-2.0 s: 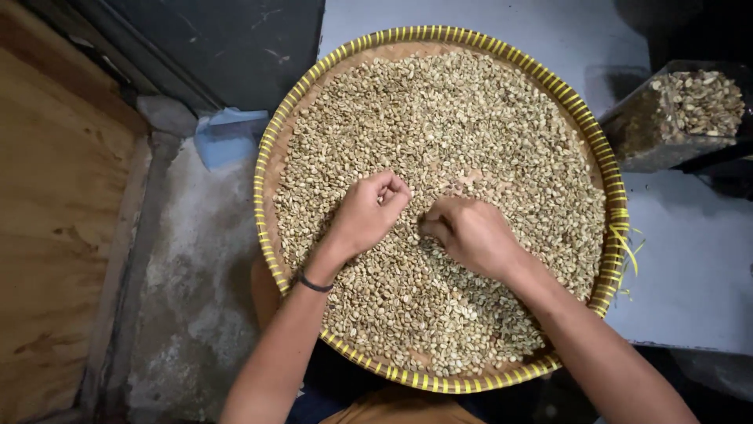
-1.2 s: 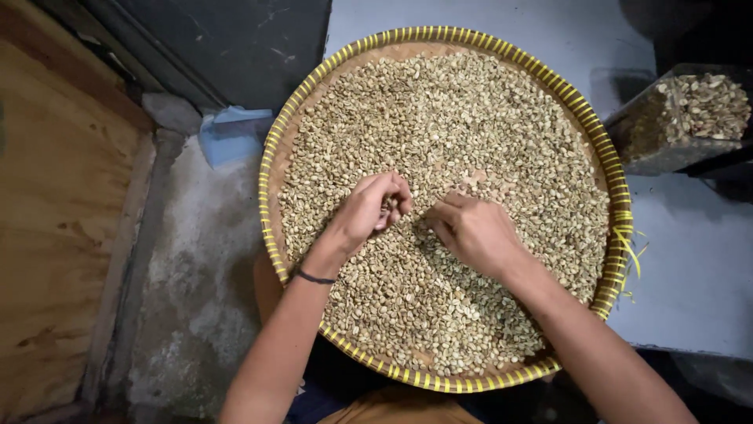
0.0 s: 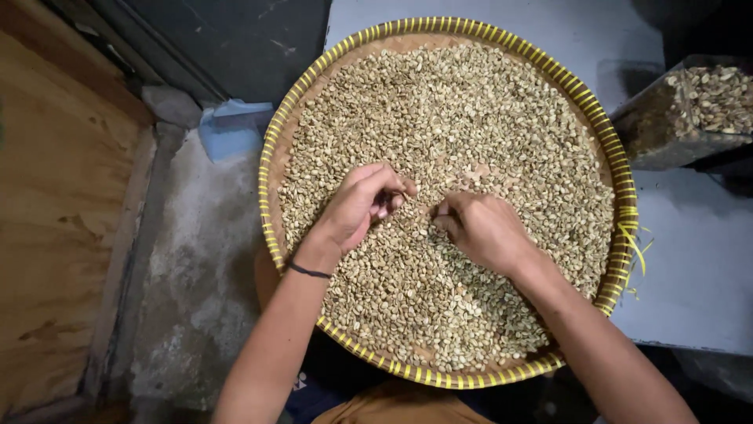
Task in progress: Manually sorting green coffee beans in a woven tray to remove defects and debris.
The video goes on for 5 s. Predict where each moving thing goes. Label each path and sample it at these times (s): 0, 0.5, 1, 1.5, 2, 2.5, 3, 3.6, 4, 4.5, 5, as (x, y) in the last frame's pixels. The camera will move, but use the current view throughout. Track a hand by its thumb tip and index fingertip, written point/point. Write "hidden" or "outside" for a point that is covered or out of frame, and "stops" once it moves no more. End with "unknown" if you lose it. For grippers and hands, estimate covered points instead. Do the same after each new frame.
left hand: (401, 180)/(397, 185) (369, 174)/(379, 182) (330, 163)/(336, 165) (447, 168)/(431, 148) (469, 197)/(458, 184) (369, 165)/(378, 148) (389, 183)/(395, 182) (423, 151)/(419, 139) (475, 222)/(465, 206) (371, 141)/(382, 150) (545, 192)/(508, 125)
right hand: (441, 232)/(443, 228) (381, 279)/(369, 292) (470, 143)/(466, 144) (522, 123)/(513, 118) (461, 161)/(455, 148) (467, 176)/(466, 171) (461, 183)/(460, 177) (478, 155)/(479, 152) (460, 163)/(459, 149) (460, 152)/(456, 157) (462, 159)/(448, 164)

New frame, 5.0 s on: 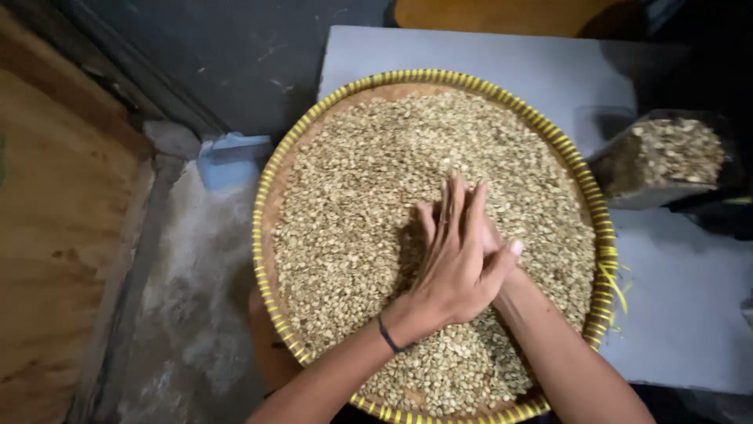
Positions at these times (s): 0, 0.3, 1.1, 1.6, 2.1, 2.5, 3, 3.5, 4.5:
left hand: (522, 245)/(487, 180) (481, 216)/(456, 162) (418, 204)/(380, 159) (501, 270)/(483, 205) (361, 232)/(359, 248) (338, 242)/(346, 232) (363, 267)/(343, 225) (369, 242)/(374, 236) (383, 198)/(389, 189)
right hand: (447, 206)/(434, 210) (518, 162)/(521, 198) (636, 116)/(590, 132) (467, 218)/(457, 185) (493, 274)/(476, 252) (450, 305)/(431, 291) (369, 271)/(382, 206) (437, 209)/(429, 194) (439, 189)/(444, 179)

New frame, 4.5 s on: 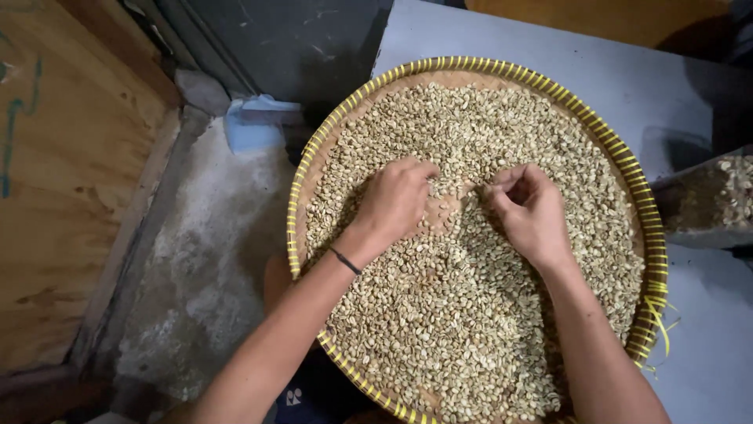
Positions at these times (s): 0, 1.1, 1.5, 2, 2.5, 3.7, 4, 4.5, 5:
left hand: (426, 192)/(434, 184) (395, 153)/(400, 157) (425, 174)/(430, 171) (419, 156)/(420, 165) (423, 184)/(432, 179) (426, 189)/(432, 181) (423, 186)/(427, 186) (424, 159)/(431, 167) (426, 196)/(439, 198)
right hand: (490, 194)/(498, 184) (469, 205)/(470, 204) (487, 186)/(488, 186) (489, 174)/(480, 174) (451, 202)/(453, 203) (464, 188)/(463, 187) (482, 199)/(476, 190) (461, 223)/(466, 213) (492, 187)/(482, 192)

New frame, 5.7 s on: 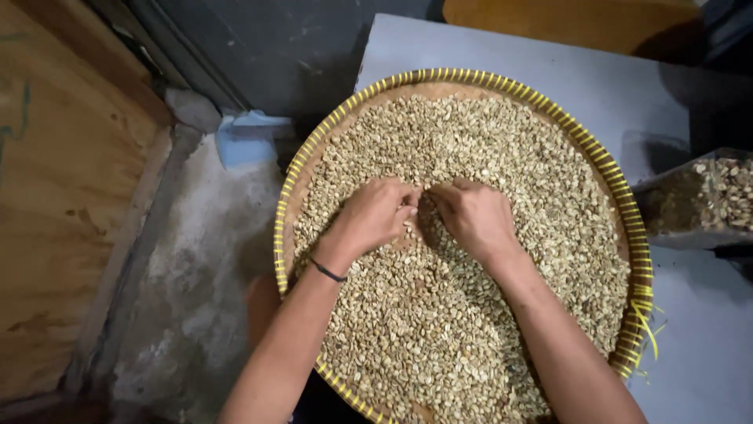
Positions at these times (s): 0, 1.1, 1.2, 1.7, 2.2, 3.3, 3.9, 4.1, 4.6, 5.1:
left hand: (408, 217)/(410, 216) (403, 195)/(404, 198) (404, 218)/(400, 214) (413, 194)/(408, 205) (503, 219)/(480, 186) (435, 260)/(410, 201) (416, 240)/(364, 205) (458, 239)/(407, 198) (509, 254)/(501, 201) (354, 228)/(359, 216)
right hand: (440, 203)/(433, 196) (437, 219)/(437, 222) (454, 210)/(454, 212) (461, 200)/(453, 205) (466, 197)/(448, 202) outside (495, 236)/(492, 199) (489, 222)/(484, 195) (508, 215)/(503, 188) (472, 219)/(470, 203)

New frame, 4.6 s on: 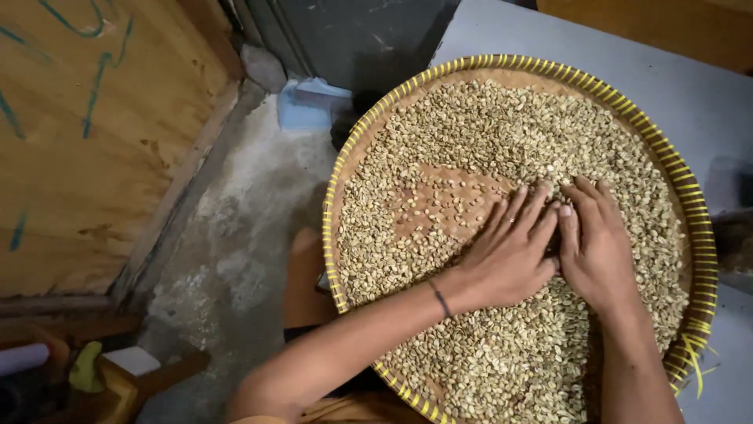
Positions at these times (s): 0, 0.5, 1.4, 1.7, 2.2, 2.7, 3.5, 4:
left hand: (555, 253)/(558, 199) (400, 198)/(408, 188) (398, 194)/(401, 190) (400, 195)/(400, 191) (391, 209)/(400, 209) (393, 228)/(400, 224) (393, 184)/(396, 184) (404, 181)/(404, 179)
right hand: (563, 214)/(564, 186) (523, 212)/(524, 195) (420, 200)/(416, 191) (430, 201)/(429, 193) (444, 207)/(453, 208) (449, 212)/(450, 201) (478, 176)/(464, 170) (441, 160)/(437, 159)

